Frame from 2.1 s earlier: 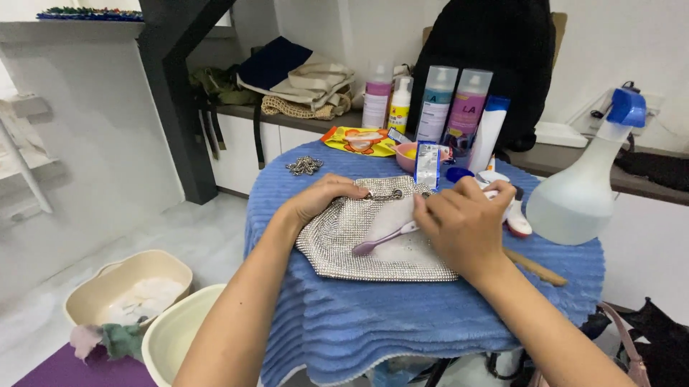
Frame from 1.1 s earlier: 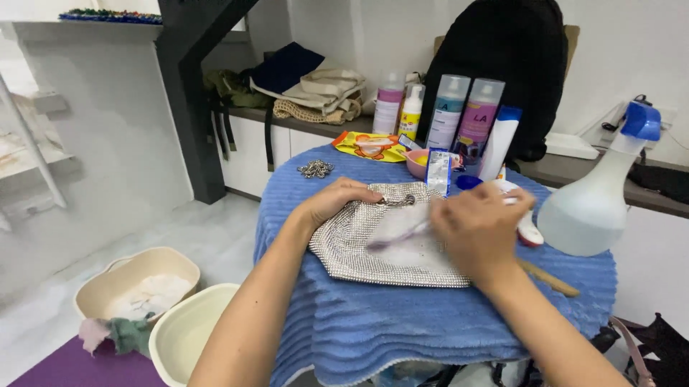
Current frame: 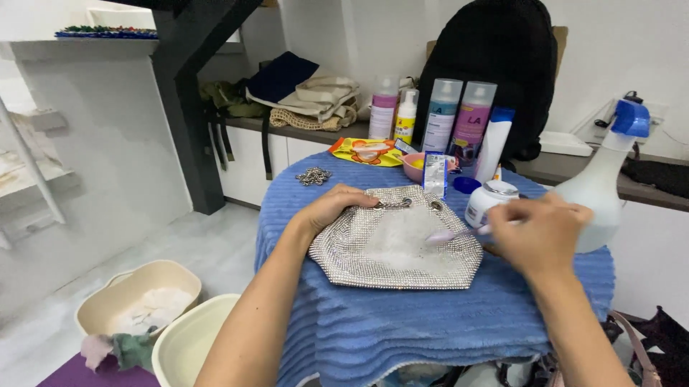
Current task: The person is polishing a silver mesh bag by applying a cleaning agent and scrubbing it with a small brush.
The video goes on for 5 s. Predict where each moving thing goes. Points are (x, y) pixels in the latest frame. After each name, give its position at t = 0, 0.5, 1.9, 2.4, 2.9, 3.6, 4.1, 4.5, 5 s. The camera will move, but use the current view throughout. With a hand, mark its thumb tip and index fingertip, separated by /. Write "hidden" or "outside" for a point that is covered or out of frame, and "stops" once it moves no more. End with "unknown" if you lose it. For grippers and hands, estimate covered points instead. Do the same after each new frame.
purple and white toothbrush: (493, 227) (517, 228) (516, 243) (532, 243) (517, 288) (545, 294) (453, 280) (501, 281) (504, 279)
right hand: (498, 210)/(498, 227) (511, 211)/(511, 225) (515, 227)/(520, 245) (526, 211)/(535, 255) (511, 270)/(532, 293) (543, 284)/(559, 298) (453, 266)/(474, 277) (496, 270)/(517, 290) (500, 269)/(519, 285)

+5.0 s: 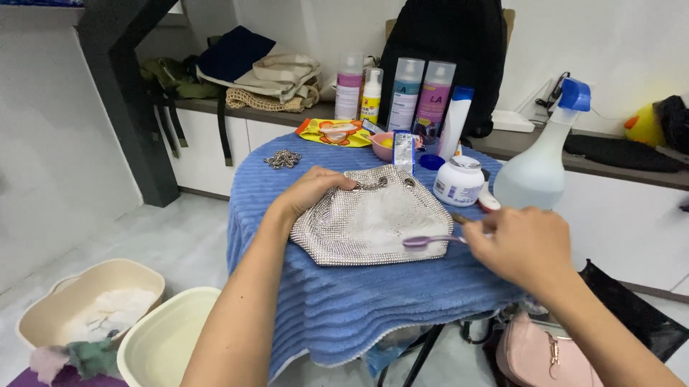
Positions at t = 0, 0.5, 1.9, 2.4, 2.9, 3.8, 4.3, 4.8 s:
silver mesh bag: (372, 218) (371, 218) (370, 192) (362, 187) (362, 188) (364, 193) (365, 199) (366, 202)
purple and white toothbrush: (475, 240) (426, 247) (499, 231) (433, 233) (460, 224) (425, 239) (451, 225) (399, 263)
left hand: (354, 183)/(356, 186) (354, 182)/(356, 186) (339, 165)/(343, 164) (328, 160)/(332, 159) (327, 161)/(332, 161) (331, 163)/(336, 164) (333, 168)/(339, 167) (332, 168)/(341, 169)
right hand: (473, 231)/(487, 244) (427, 236)/(441, 244) (510, 258)/(496, 226) (449, 266)/(442, 226) (463, 269)/(445, 221) (454, 272)/(429, 234) (465, 260)/(442, 230) (431, 288)/(402, 255)

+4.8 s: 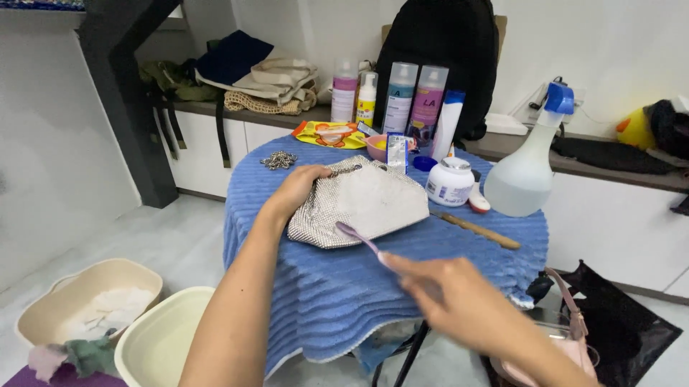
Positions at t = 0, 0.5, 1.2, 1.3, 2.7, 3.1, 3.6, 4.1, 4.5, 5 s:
purple and white toothbrush: (385, 259) (423, 226) (409, 223) (422, 203) (383, 204) (376, 218) (445, 195) (454, 205) (458, 204) (443, 232)
left hand: (325, 169)/(333, 169) (327, 170)/(332, 169) (330, 169)/(332, 167) (332, 169)/(332, 166) (344, 171)/(350, 164) (341, 169)/(347, 166) (340, 173)/(345, 177) (384, 154)/(356, 159) (376, 168)/(372, 177) (372, 170)/(377, 159)
right hand: (415, 282)/(388, 251) (437, 253)/(418, 229) (427, 250)/(410, 235) (432, 238)/(417, 224) (396, 223)/(380, 215) (406, 229)/(386, 219) (449, 219)/(436, 195) (461, 223)/(452, 199) (465, 222)/(455, 200) (462, 246)/(441, 224)

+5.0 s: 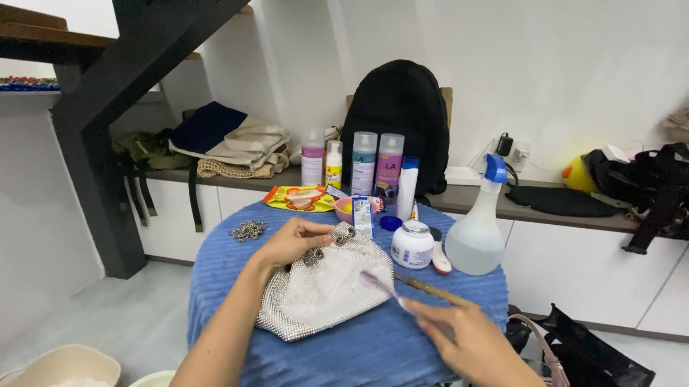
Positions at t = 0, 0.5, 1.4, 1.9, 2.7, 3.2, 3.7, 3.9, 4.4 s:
purple and white toothbrush: (405, 303) (405, 300) (394, 286) (396, 291) (384, 287) (392, 279) (387, 269) (392, 257) (396, 261)
right hand: (424, 318)/(403, 295) (429, 319)/(405, 291) (411, 305)/(392, 281) (414, 308)/(392, 281) (404, 306)/(387, 281) (406, 296)/(389, 273) (406, 287)/(388, 266) stops

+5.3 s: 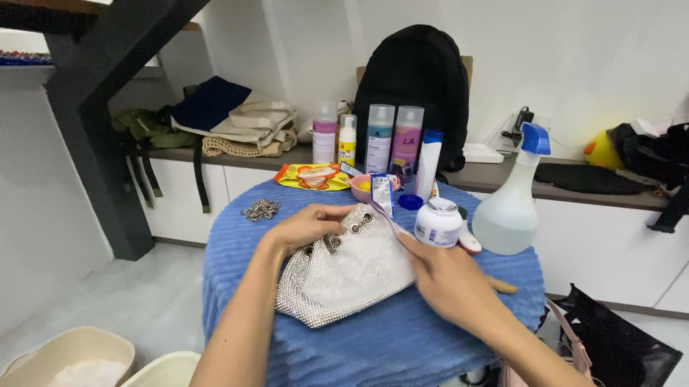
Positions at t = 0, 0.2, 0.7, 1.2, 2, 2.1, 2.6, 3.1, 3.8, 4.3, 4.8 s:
purple and white toothbrush: (401, 233) (416, 245) (433, 263) (442, 264) (457, 245) (448, 271) (438, 308) (443, 255) (445, 251) (411, 287) (411, 257)
right hand: (416, 257)/(399, 232) (428, 265)/(411, 244) (447, 286)/(429, 260) (467, 285)/(447, 269) (469, 275)/(449, 256) (464, 292)/(444, 274) (461, 332)/(431, 308) (454, 319)/(414, 300) (429, 336)/(402, 317) (423, 313)/(394, 297) (435, 277)/(415, 266)

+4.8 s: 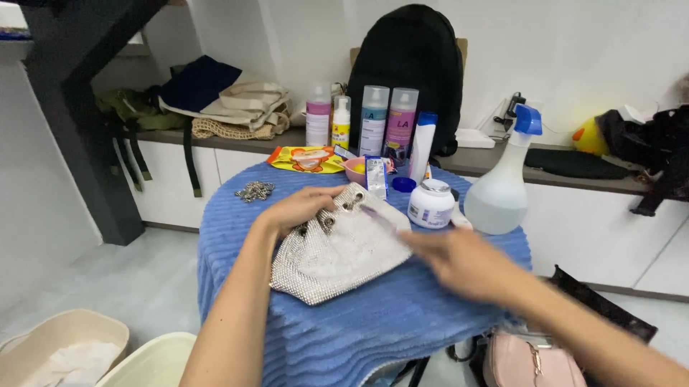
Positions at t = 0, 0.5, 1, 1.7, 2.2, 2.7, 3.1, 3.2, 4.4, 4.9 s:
purple and white toothbrush: (402, 233) (400, 220) (380, 219) (379, 213) (390, 217) (395, 202) (381, 209) (376, 221) (406, 214) (395, 257)
left hand: (338, 206)/(350, 185) (332, 201)/(344, 188) (334, 210)/(349, 191) (332, 214)/(336, 185) (331, 212)/(330, 177) (334, 218)/(333, 166) (331, 212)/(332, 162) (334, 216)/(335, 165) (329, 217)/(335, 161) (329, 220)/(335, 161)
right hand: (424, 252)/(405, 242) (417, 237)/(401, 225) (397, 233)/(383, 220) (399, 227)/(386, 217) (404, 225)/(390, 216) (408, 226)/(389, 210) (392, 240)/(375, 228) (399, 234)/(381, 221) (420, 236)/(403, 221) (417, 270)/(392, 253)

